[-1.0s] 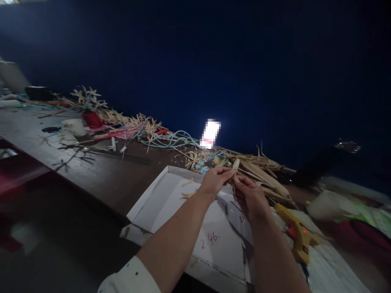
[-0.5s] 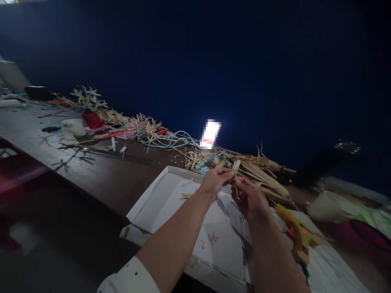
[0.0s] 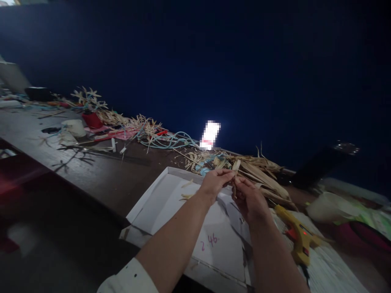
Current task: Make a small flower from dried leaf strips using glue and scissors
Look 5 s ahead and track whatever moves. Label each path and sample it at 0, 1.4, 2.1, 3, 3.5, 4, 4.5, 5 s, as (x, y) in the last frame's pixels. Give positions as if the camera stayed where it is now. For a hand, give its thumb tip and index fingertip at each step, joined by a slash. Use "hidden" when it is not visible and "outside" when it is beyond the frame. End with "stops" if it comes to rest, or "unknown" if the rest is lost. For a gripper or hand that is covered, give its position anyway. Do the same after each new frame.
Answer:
small dried-leaf flower on a thin stem: (236, 168) (179, 142) (190, 142) (199, 144) (202, 148) (206, 148) (210, 148) (223, 163)
left hand: (238, 173)/(236, 172) (180, 144)/(182, 144) (192, 147)/(193, 147) (202, 149)/(201, 149) (206, 151)/(205, 151) (209, 153)/(207, 152) (213, 154)/(210, 154) (227, 166)/(223, 166)
right hand: (235, 179)/(235, 179) (215, 189)/(213, 187) (205, 194)/(202, 193) (218, 187)/(218, 188) (222, 187)/(222, 180) (214, 200)/(217, 202) (226, 183)/(228, 187) (231, 181)/(232, 183)

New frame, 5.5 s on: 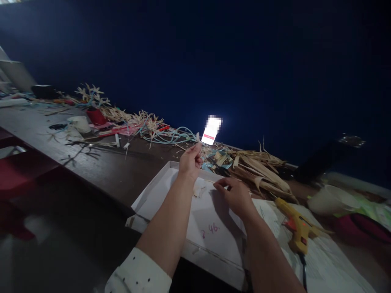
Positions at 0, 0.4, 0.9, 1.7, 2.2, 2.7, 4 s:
small dried-leaf flower on a thin stem: (199, 140) (200, 140) (212, 147) (230, 165) (230, 164) (231, 163) (235, 163)
small dried leaf petal: hidden hidden (229, 171) (238, 162) (237, 162) (237, 162) (238, 165)
left hand: (204, 145)/(201, 145) (205, 145)/(203, 145) (216, 151)/(213, 152) (234, 166)/(230, 167) (233, 165)/(229, 167) (234, 165)/(231, 167) (236, 167)/(233, 169)
right hand: (216, 185)/(215, 186) (206, 189)/(202, 188) (228, 173)/(229, 174) (239, 170)/(239, 173) (238, 171)/(242, 175) (237, 170)/(241, 168) (240, 170)/(244, 170)

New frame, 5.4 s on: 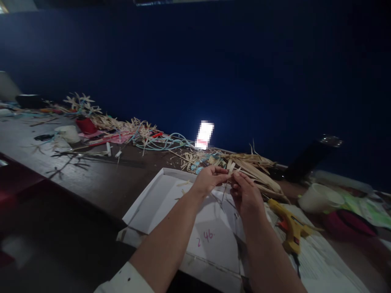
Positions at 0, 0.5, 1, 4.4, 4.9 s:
yellow hot glue gun: (291, 225) (291, 225) (291, 225) (267, 198) (266, 198)
right hand: (234, 173)/(236, 172) (233, 173)/(235, 171) (233, 174)/(234, 171) (249, 205)/(251, 207) (248, 203)/(251, 207)

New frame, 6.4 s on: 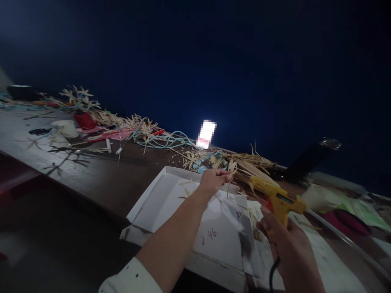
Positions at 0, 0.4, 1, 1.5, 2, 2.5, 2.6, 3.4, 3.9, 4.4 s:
yellow hot glue gun: (280, 201) (284, 212) (290, 227) stops

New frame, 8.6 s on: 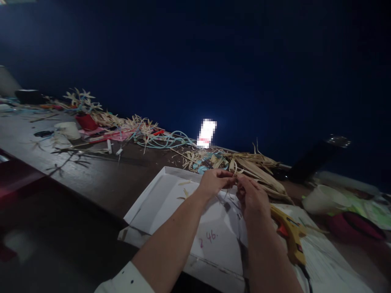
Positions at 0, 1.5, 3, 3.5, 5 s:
left hand: (241, 179)/(235, 176) (235, 175)/(230, 173) (234, 174)/(231, 169) (230, 166)/(230, 165) (231, 169)/(230, 167)
right hand: (238, 175)/(238, 176) (239, 175)/(241, 170) (234, 175)/(233, 175) (231, 176)/(230, 175) (230, 175)/(229, 175)

